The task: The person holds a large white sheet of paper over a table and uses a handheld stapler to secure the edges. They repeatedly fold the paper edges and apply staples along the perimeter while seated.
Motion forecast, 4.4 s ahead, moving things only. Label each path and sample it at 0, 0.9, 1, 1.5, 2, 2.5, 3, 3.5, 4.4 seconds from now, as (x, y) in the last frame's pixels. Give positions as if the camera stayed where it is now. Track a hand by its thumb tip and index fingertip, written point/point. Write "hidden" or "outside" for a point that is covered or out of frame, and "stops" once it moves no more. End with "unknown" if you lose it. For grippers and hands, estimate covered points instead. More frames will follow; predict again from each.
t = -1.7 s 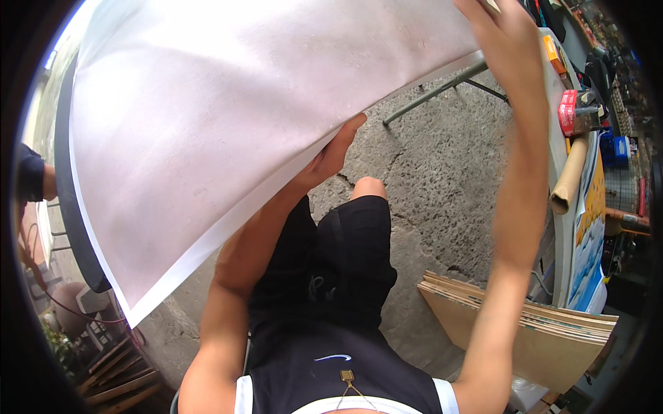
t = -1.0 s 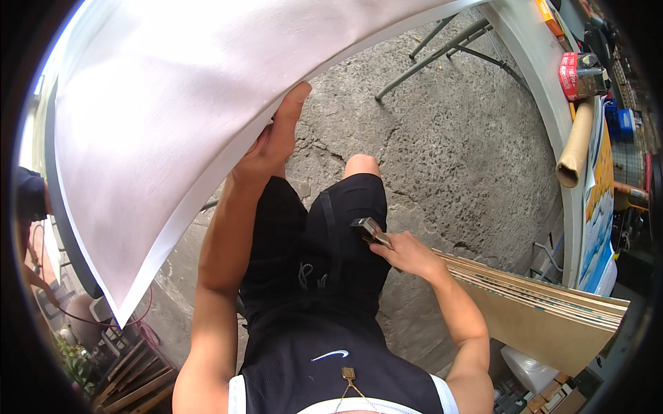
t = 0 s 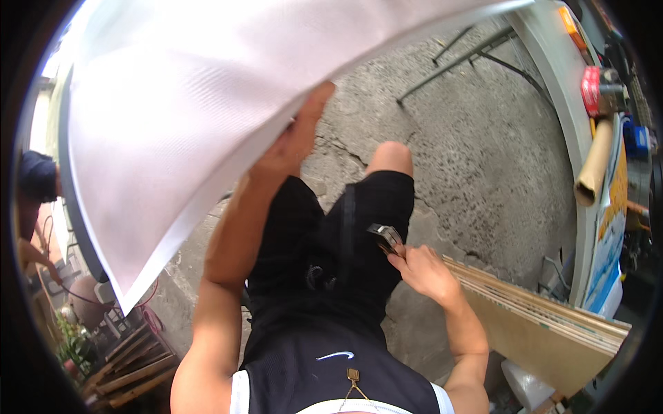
large white sheet: (212, 67) (189, 18) (207, 26) (218, 50) (222, 72) (223, 73) (227, 81) (229, 85) (221, 97)
metal staple gun: (388, 240) (387, 241) (396, 246) (393, 147) (368, 144) (372, 142) (375, 142) (377, 143) (383, 145)
left hand: (318, 98)/(317, 86) (328, 105)/(324, 86) (327, 98)/(325, 86) (319, 93)/(325, 90) (322, 99)/(325, 86) (319, 101)/(319, 90) (314, 113)/(316, 93) (315, 111)/(318, 93) (323, 120)/(325, 95)
right hand: (397, 261)/(408, 260) (383, 260)/(395, 249) (390, 265)/(396, 246) (349, 199)/(371, 156) (328, 188)/(354, 152) (329, 192)/(360, 155) (330, 196)/(361, 160) (325, 188)/(353, 153) (324, 174)/(336, 148)

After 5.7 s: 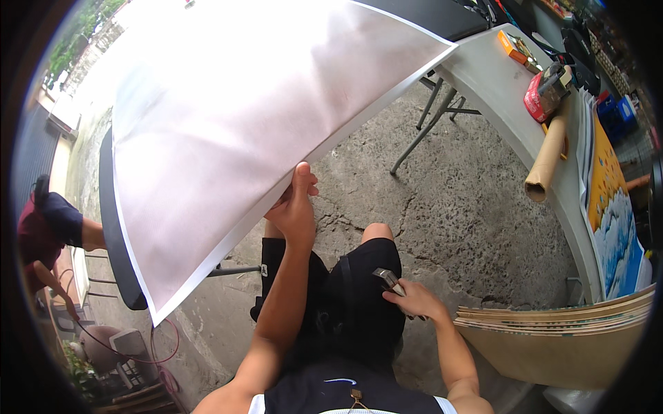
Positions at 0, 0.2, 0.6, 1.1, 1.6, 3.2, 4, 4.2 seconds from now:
large white sheet: (238, 98) (234, 96) (235, 97) (251, 88) (224, 128) (257, 135) (260, 151) (251, 158)
metal staple gun: (392, 283) (402, 253) (356, 76) (336, 61) (340, 68) stops
left hand: (302, 163)/(301, 168) (304, 165)/(304, 171) (299, 168)/(296, 174) (299, 166)/(301, 171) (323, 241)/(322, 233) (241, 74)/(239, 65) (250, 69)/(242, 61) (244, 72)/(237, 62)
right hand: (385, 294)/(397, 288) (393, 272)/(408, 254) (337, 119)/(382, 86) (284, 86)/(319, 54) (333, 128)/(351, 135) (284, 190)/(274, 199) (292, 192)/(291, 210) (291, 196)/(292, 216)

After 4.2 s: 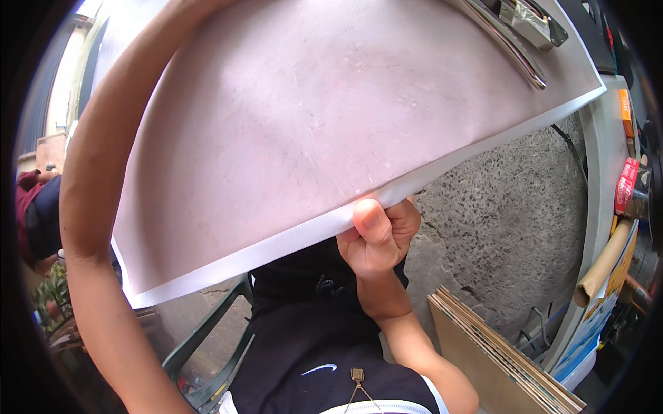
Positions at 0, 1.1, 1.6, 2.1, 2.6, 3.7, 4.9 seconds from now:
large white sheet: (306, 103) (277, 110) (267, 115) (271, 116) (272, 104) (257, 104) (237, 142)
metal staple gun: (518, 27) (518, 27) (518, 27) (518, 27) (518, 27) (545, 225) (415, 265)
left hand: outside (340, 211)/(337, 193) (347, 187)/(346, 185) (381, 186)/(374, 168) (381, 182)/(391, 159) (371, 148)/(374, 133) (368, 149)/(368, 143)
right hand: (365, 209)/(348, 221) (362, 182)/(342, 178) (404, 171)/(387, 166) (408, 172)/(391, 181) (403, 167)/(398, 176) (495, 269)/(518, 246) (382, 284)/(402, 263)

